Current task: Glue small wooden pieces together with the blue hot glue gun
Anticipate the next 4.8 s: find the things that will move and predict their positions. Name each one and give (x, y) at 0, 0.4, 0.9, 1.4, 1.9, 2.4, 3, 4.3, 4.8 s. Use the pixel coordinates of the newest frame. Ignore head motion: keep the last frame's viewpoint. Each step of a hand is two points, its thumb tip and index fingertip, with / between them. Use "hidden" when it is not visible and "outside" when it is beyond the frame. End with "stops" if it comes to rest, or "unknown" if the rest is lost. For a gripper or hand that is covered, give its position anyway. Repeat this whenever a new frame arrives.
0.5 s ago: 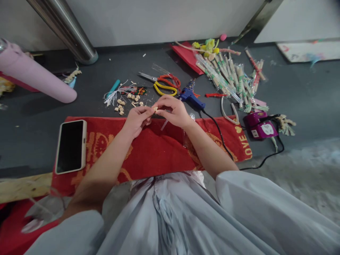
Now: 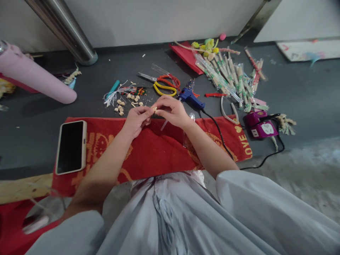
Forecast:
right hand: (153, 112)/(150, 109) (153, 110)/(155, 106) (154, 107)/(156, 109) (154, 107)/(156, 110) (155, 106)/(154, 109) (156, 107)/(154, 111) (156, 107)/(154, 110) (157, 108)/(156, 112) (157, 108)/(157, 112)

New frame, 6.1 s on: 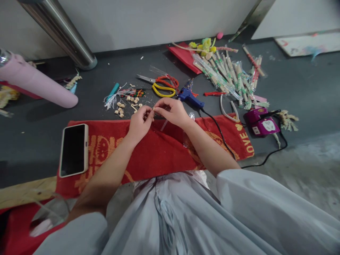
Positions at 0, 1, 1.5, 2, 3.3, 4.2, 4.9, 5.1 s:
blue hot glue gun: (188, 97) (188, 97) (188, 97) (188, 97) (187, 95) (183, 77) (169, 91) (169, 92)
small wooden piece assembly: (152, 110) (153, 109) (153, 111) (153, 108) (152, 109) (144, 103) (138, 100) (138, 100)
left hand: (154, 112)/(153, 114) (153, 111)/(155, 107) (152, 114)/(155, 111) (155, 112)/(155, 105) (153, 110)/(151, 107) (144, 102)/(142, 101) (137, 98)/(135, 104) (137, 98)/(136, 104)
right hand: (154, 109)/(154, 110) (153, 109)/(155, 111) (152, 112)/(155, 114) (153, 109)/(155, 110) (186, 101)/(193, 96) (180, 83)/(176, 95) (168, 94)/(167, 111) (168, 95)/(166, 111)

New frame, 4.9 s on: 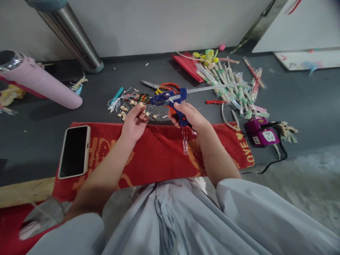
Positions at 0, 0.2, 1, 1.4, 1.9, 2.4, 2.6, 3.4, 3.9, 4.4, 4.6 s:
blue hot glue gun: (174, 99) (174, 100) (173, 100) (174, 100) (173, 100) (173, 100) (173, 101) (171, 103) stops
right hand: (172, 101)/(170, 117) (172, 102)/(169, 117) (168, 103)/(172, 119) (168, 104)/(173, 120) (168, 105)/(171, 118) (168, 105)/(171, 118) (167, 105)/(171, 118) (164, 108)/(169, 120) (165, 108)/(168, 120) (164, 109)/(167, 121) (161, 111)/(166, 122)

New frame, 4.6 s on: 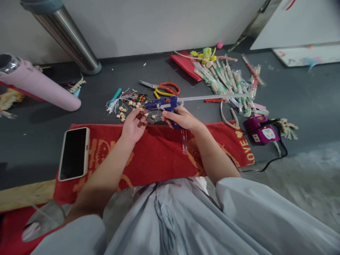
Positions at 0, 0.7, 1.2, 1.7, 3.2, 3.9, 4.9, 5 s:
blue hot glue gun: (167, 105) (169, 104) (172, 101) (173, 101) (180, 95) (187, 106) (194, 105) (194, 105)
small wooden piece assembly: (141, 108) (143, 109) (143, 106) (143, 107) (144, 107) (155, 116) (161, 116) (161, 115)
left hand: (140, 108)/(140, 111) (143, 106)/(140, 111) (143, 105)/(140, 110) (144, 105)/(140, 108) (146, 106)/(142, 106) (155, 116)/(154, 113) (159, 117)/(157, 117) (158, 116)/(155, 119)
right hand: (159, 112)/(164, 122) (162, 108)/(166, 120) (165, 107)/(169, 118) (167, 107)/(170, 119) (175, 103)/(177, 100) (198, 111)/(194, 101) (160, 119)/(159, 116) (161, 117)/(160, 115)

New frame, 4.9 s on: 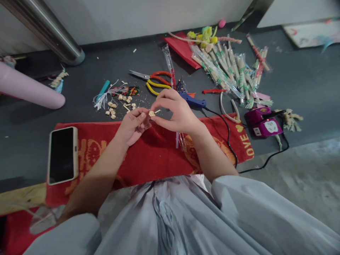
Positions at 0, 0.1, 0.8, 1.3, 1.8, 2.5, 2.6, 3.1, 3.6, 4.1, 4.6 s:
right hand: (151, 116)/(150, 113) (152, 114)/(152, 112) (155, 112)/(154, 111) (156, 111)/(155, 111) (156, 111)/(155, 111) (152, 113)/(152, 113) (153, 113)/(152, 113) (155, 109)/(154, 109) stops

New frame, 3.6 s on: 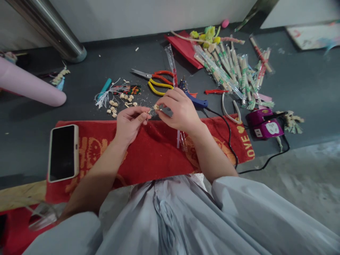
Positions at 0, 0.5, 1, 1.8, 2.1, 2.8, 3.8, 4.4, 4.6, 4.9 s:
small wooden piece assembly: (156, 107) (156, 107) (156, 107) (156, 107) (156, 108) (156, 108) (150, 113) (149, 115) (151, 116) (152, 117)
left hand: (151, 115)/(148, 111) (148, 113)/(145, 113) (146, 112)/(148, 114) (151, 119)/(147, 117) (149, 116)/(148, 118) (147, 113)/(147, 112) (152, 116)/(146, 111) (150, 116)/(142, 114) (152, 118)/(143, 115) (154, 117)/(144, 116)
right hand: (158, 108)/(155, 108) (158, 108)/(155, 108) (158, 108)/(156, 108) (157, 108)/(155, 109) (158, 109)/(156, 109) (158, 109)/(156, 109) (151, 115)/(149, 114) (154, 102)/(152, 105) (140, 98)/(139, 101) (133, 99)/(132, 101)

